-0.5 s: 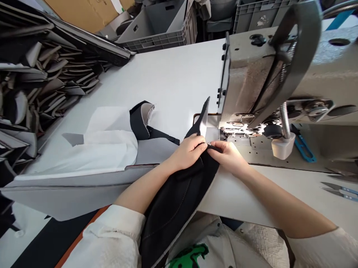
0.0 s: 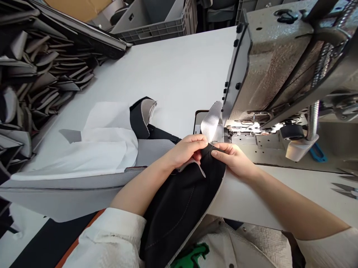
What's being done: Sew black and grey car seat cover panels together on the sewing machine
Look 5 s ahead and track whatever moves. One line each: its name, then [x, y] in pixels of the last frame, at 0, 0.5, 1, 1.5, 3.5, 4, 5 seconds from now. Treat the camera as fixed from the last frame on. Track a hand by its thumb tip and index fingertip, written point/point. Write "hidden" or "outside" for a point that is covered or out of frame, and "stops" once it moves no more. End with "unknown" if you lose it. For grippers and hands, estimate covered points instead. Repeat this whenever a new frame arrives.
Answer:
black and grey car seat cover: [151, 175] [144, 185] [141, 193] [136, 195] [137, 204] [134, 204] [134, 202]
left hand: [209, 144]/[202, 150] [208, 157]/[195, 127] [191, 162]/[193, 161] [199, 178]/[201, 170] [201, 189]/[203, 185] [200, 174]/[192, 183] [197, 180]/[193, 195]
right hand: [212, 153]/[211, 158] [195, 155]/[204, 146] [203, 158]/[203, 158] [203, 167]/[206, 172] [195, 176]/[207, 183] [201, 178]/[208, 191] [198, 177]/[207, 193]

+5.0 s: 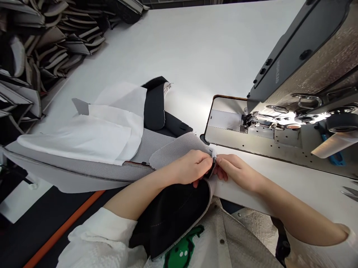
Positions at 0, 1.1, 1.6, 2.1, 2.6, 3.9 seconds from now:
black and grey car seat cover: [148, 171] [148, 175] [157, 166] [164, 159] [150, 172] [152, 169]
light blue thread snips: [351, 194] [351, 194] [351, 194] [351, 194] [351, 194] outside
left hand: [210, 161]/[204, 175] [215, 168]/[208, 180] [217, 164]/[205, 172] [219, 166]/[208, 173] [213, 163]/[220, 155] [216, 157]/[219, 154]
right hand: [213, 158]/[218, 175] [220, 167]/[225, 177] [216, 164]/[223, 169] [219, 165]/[218, 164] [223, 164]/[226, 172] [357, 196]/outside

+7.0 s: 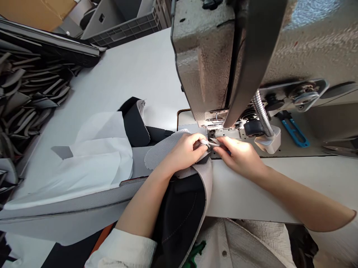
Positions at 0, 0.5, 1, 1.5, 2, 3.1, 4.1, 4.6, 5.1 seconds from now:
right hand: [217, 149]/[215, 143] [219, 151]/[218, 145] [218, 152]/[217, 145] [218, 153]/[216, 146] [217, 151]/[217, 146] [218, 152]/[218, 151] [216, 153]/[218, 149] [214, 147]/[215, 150] [215, 148]/[220, 152]

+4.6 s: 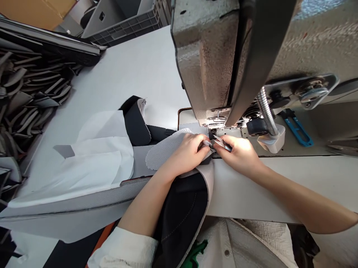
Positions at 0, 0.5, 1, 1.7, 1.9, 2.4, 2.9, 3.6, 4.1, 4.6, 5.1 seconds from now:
black and grey car seat cover: [145, 179] [147, 178] [144, 178] [124, 184] [123, 184] [126, 184] [129, 178] [122, 161] [124, 175] [141, 170] [147, 170]
light blue thread snips: [222, 144] [222, 144] [234, 149] [294, 153] stops
left hand: [207, 148]/[209, 145] [211, 148]/[209, 145] [203, 150]/[209, 139] [172, 160]/[185, 141] [170, 158]/[184, 139] [172, 148]/[186, 140] [180, 124]/[180, 131] [164, 99]/[165, 93] [173, 150]/[175, 137] [197, 154]/[204, 132] [206, 160]/[212, 138]
right hand: [215, 146]/[216, 149] [217, 147]/[221, 151] [228, 150]/[233, 149] [175, 156]/[186, 131] [177, 151]/[176, 140] [185, 150]/[177, 144] [187, 147]/[188, 151] [201, 160]/[187, 160] [197, 165]/[192, 163] [204, 170]/[197, 162] [210, 176]/[204, 168]

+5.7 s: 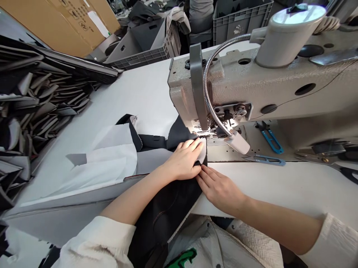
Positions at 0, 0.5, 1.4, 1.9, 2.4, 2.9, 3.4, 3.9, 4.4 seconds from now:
black and grey car seat cover: [143, 179] [143, 179] [144, 176] [140, 174] [145, 176] [149, 165] [141, 178] [133, 178] [140, 184]
left hand: [197, 165]/[204, 144] [200, 164]/[206, 142] [200, 159]/[206, 148] [178, 161]/[186, 155] [196, 163]/[202, 152] [200, 148]/[203, 144] [182, 154]/[172, 158] [162, 166]/[175, 151] [185, 178]/[196, 161]
right hand: [204, 184]/[196, 175] [204, 181]/[198, 175] [202, 185]/[194, 179] [198, 201]/[188, 193] [203, 193]/[195, 183] [205, 171]/[197, 161] [207, 174]/[196, 163] [191, 178]/[182, 166] [194, 198]/[185, 189]

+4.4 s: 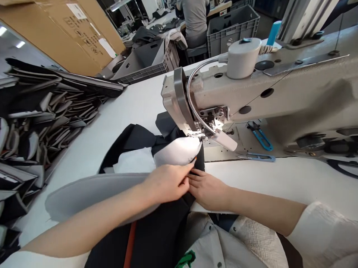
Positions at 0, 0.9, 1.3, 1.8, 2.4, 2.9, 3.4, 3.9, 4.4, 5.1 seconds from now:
black and grey car seat cover: [143, 182] [150, 180] [149, 173] [148, 173] [146, 171] [146, 172] [147, 172] [148, 171] stops
left hand: [182, 176]/[192, 161] [196, 166]/[202, 152] [195, 159]/[200, 149] [193, 159]/[198, 151] [194, 157]/[200, 145] [195, 156]/[201, 145] [193, 155]/[198, 144] [195, 155]/[198, 148] [195, 151]/[200, 147] [196, 147]/[199, 148]
right hand: [192, 196]/[184, 188] [198, 186]/[193, 173] [200, 175]/[195, 164] [203, 172]/[195, 163] [202, 172]/[196, 162] [202, 171]/[196, 161] [202, 171]/[196, 161] [201, 170]/[197, 158] stops

